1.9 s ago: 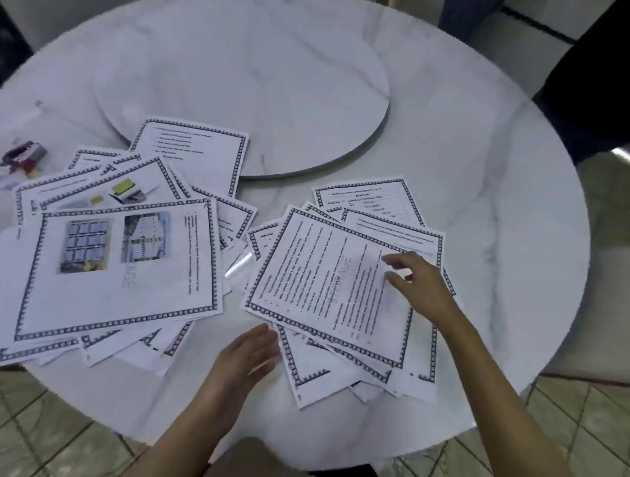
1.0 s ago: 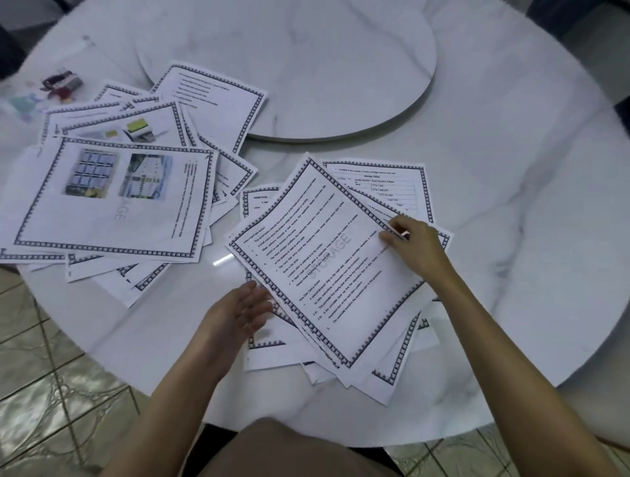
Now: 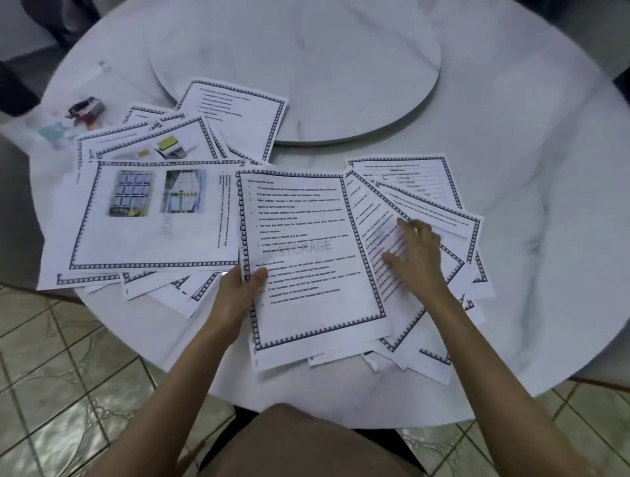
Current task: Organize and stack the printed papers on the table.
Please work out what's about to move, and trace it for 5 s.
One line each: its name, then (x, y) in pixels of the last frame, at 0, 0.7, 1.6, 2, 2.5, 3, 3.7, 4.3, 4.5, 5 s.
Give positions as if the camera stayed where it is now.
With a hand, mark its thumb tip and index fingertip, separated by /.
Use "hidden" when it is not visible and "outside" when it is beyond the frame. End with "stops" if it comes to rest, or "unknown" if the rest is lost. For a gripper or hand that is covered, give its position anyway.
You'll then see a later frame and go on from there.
printed sheet with numbered list: (310, 264) (294, 258) (294, 258) (293, 258) (291, 255) (288, 258) (291, 263) hidden hidden hidden
printed sheet with long bullet list: (386, 256) (386, 256) (385, 255) (387, 258) (403, 257) (444, 256) (432, 243) (310, 265) (300, 274) (293, 278)
left hand: (265, 267)/(271, 260) (245, 262)/(250, 253) (245, 261)/(247, 254) (246, 263)/(247, 256) (245, 262)/(246, 256) (244, 262)/(246, 254) (248, 263)/(248, 255) (249, 257)/(248, 253) (246, 262)/(248, 254) (244, 264)/(245, 254)
right hand: (383, 251)/(400, 218) (379, 249)/(412, 217) (389, 243)/(415, 216) (405, 232)/(414, 217) (448, 227)/(444, 231) (503, 244)/(493, 241) (495, 244)/(488, 243) (364, 249)/(358, 250) (359, 255)/(355, 250) (438, 259)/(449, 241)

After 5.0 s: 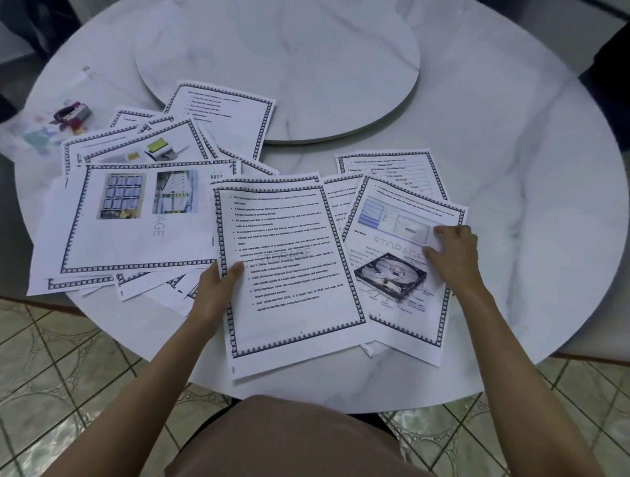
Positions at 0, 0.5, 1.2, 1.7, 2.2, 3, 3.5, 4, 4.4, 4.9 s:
printed sheet with long bullet list: (287, 273) (289, 271) (289, 274) (287, 272) (240, 282) hidden hidden hidden hidden hidden
printed sheet with hard disk picture: (399, 266) (409, 259) (423, 252) (462, 204) (320, 253) (261, 266) (264, 269) (285, 263) (293, 259) (277, 218)
printed sheet with paragraphs and two-column list: (341, 199) (341, 199) (341, 199) (341, 199) (341, 199) (341, 199) (361, 243) (441, 180) (406, 195) (437, 160)
left hand: (239, 260)/(239, 251) (238, 259)/(237, 252) (241, 260)/(239, 251) (240, 261)/(240, 254) (234, 251)/(241, 253) (208, 253)/(212, 246) (210, 254)/(212, 246) (230, 247)/(235, 239) (239, 242)/(241, 235) (221, 209)/(229, 209)
right hand: (426, 248)/(436, 231) (445, 246)/(467, 238) (471, 233)/(470, 228) (531, 185)/(533, 185) (370, 215)/(366, 213) (384, 240)/(407, 226) (399, 226)/(400, 227) (501, 179)/(496, 178) (458, 193)/(453, 191) (493, 168)/(488, 167)

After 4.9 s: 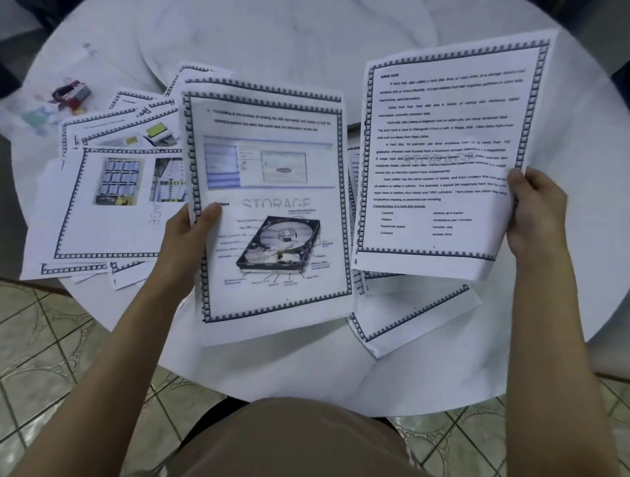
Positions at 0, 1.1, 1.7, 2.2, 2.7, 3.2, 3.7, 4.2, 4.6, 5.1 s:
printed sheet with paragraphs and two-column list: (448, 162) (310, 257) (305, 264) (305, 262) (306, 263) (256, 274) hidden hidden hidden hidden
printed sheet with table: (418, 208) (418, 208) (418, 208) (428, 211) (477, 184) (338, 232) (300, 263) (305, 263) (303, 258) (293, 251)
printed sheet with bullet text and creased corner: (404, 307) (404, 307) (404, 307) (404, 307) (404, 307) (404, 307) (404, 307) (409, 250) (487, 190) (375, 220)
left hand: (216, 202)/(224, 201) (250, 234)/(249, 230) (247, 240)/(246, 235) (246, 238)/(246, 233) (245, 238)/(248, 234) (249, 229)/(253, 229) (251, 242)/(249, 235) (251, 242)/(250, 235) (250, 242)/(250, 233) (270, 237)/(272, 228)
right hand: (508, 170)/(503, 169) (360, 233)/(357, 236) (454, 230)/(482, 222) (475, 221)/(475, 226) (525, 207)/(520, 218) (390, 239)/(387, 252) (416, 254)/(446, 239) (458, 238)/(461, 240) (539, 217)/(533, 216) (423, 232)/(418, 231)

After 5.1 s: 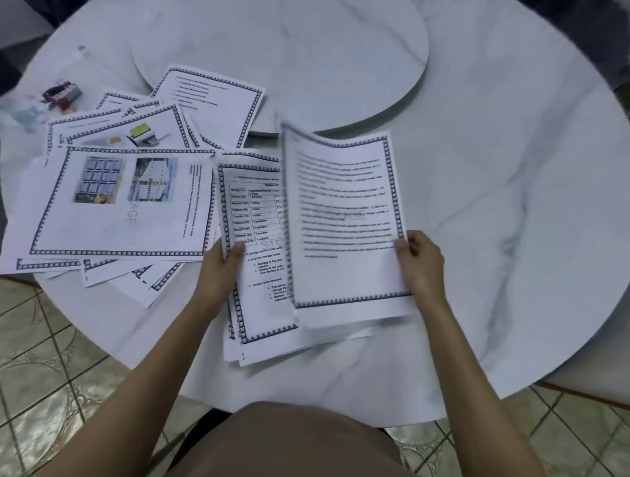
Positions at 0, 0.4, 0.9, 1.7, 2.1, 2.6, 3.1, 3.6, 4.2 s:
printed sheet with table: (264, 254) (256, 234) hidden hidden hidden hidden hidden hidden hidden
printed sheet with bullet text and creased corner: (345, 224) (347, 245) (379, 260) (389, 252) (397, 251) (382, 262) (389, 256) (390, 265) (378, 266)
left hand: (241, 239)/(246, 230) (262, 241)/(269, 233) (283, 242)/(292, 241) (282, 248)/(284, 249) (281, 249)/(287, 255) (285, 251)/(284, 260) (284, 249)/(285, 260) (283, 257)/(284, 253) (288, 243)/(290, 253)
right hand: (398, 239)/(394, 238) (388, 256)/(392, 240) (397, 258)/(394, 256) (413, 250)/(408, 249) (427, 246)/(421, 249) (411, 257)/(410, 251) (422, 257)/(418, 249) (418, 259)/(415, 249) (393, 259)/(398, 256)

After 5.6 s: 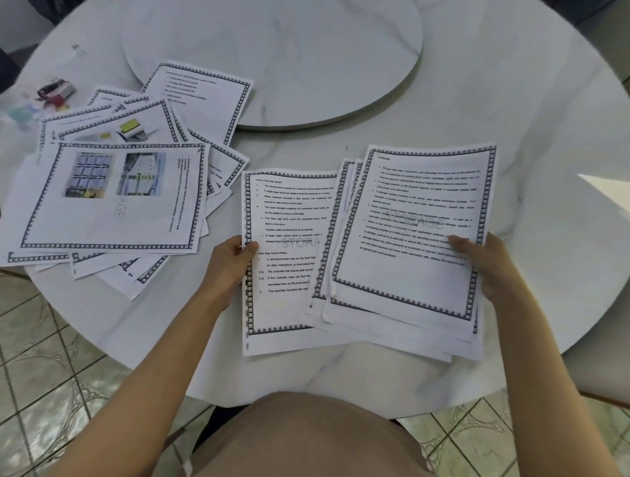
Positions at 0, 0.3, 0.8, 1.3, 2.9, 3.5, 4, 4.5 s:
printed sheet with numbered list: (300, 258) (311, 258) (306, 253) (300, 253) (215, 254) (207, 214) (198, 171) (205, 187)
printed sheet with bullet text and creased corner: (415, 234) (474, 234) (502, 239) (481, 244) (500, 248) (496, 248) (533, 253) (533, 253)
left hand: (254, 241)/(260, 238) (255, 247)/(250, 234) (254, 241)/(240, 220) (242, 241)/(236, 218) (163, 246)/(166, 236) unknown
right hand: (448, 237)/(449, 227) (512, 237)/(515, 223) (537, 243)/(543, 231) (508, 235)/(512, 240) (562, 242)/(566, 240) (449, 252)/(461, 236) (457, 248)/(466, 240) (434, 240)/(439, 237)

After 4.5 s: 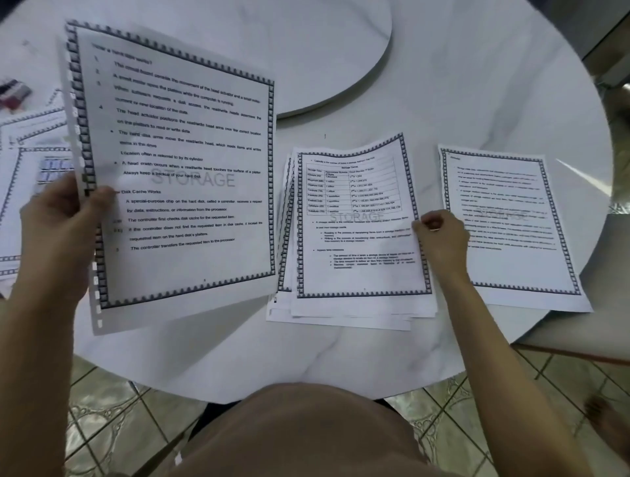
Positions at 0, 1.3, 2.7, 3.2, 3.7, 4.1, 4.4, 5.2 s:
printed sheet with numbered list: (182, 182) (195, 200) (167, 183) (180, 242) (209, 249) (213, 250) stops
printed sheet with hard disk picture: hidden hidden hidden (334, 232) (334, 232) (340, 208) (345, 190) (359, 137)
printed sheet with paragraphs and two-column list: hidden (364, 230) (368, 217) (443, 176) (426, 207) (360, 244) (353, 247) (371, 228)
printed sheet with table: (359, 228) (473, 219) (481, 226) stops
left hand: (103, 184)/(113, 176) (125, 200)/(135, 187) (96, 187)/(105, 172) (124, 226)/(130, 215) (152, 239)/(132, 226) (155, 245)/(142, 229) (160, 245)/(150, 229) (154, 245)/(152, 231)
right hand: (417, 221)/(422, 218) (536, 207)/(533, 201) (420, 207)/(419, 203) (506, 180)/(510, 176) (482, 209)/(481, 203) (422, 236)/(423, 236) (391, 253)/(424, 239) (416, 230)/(413, 235)

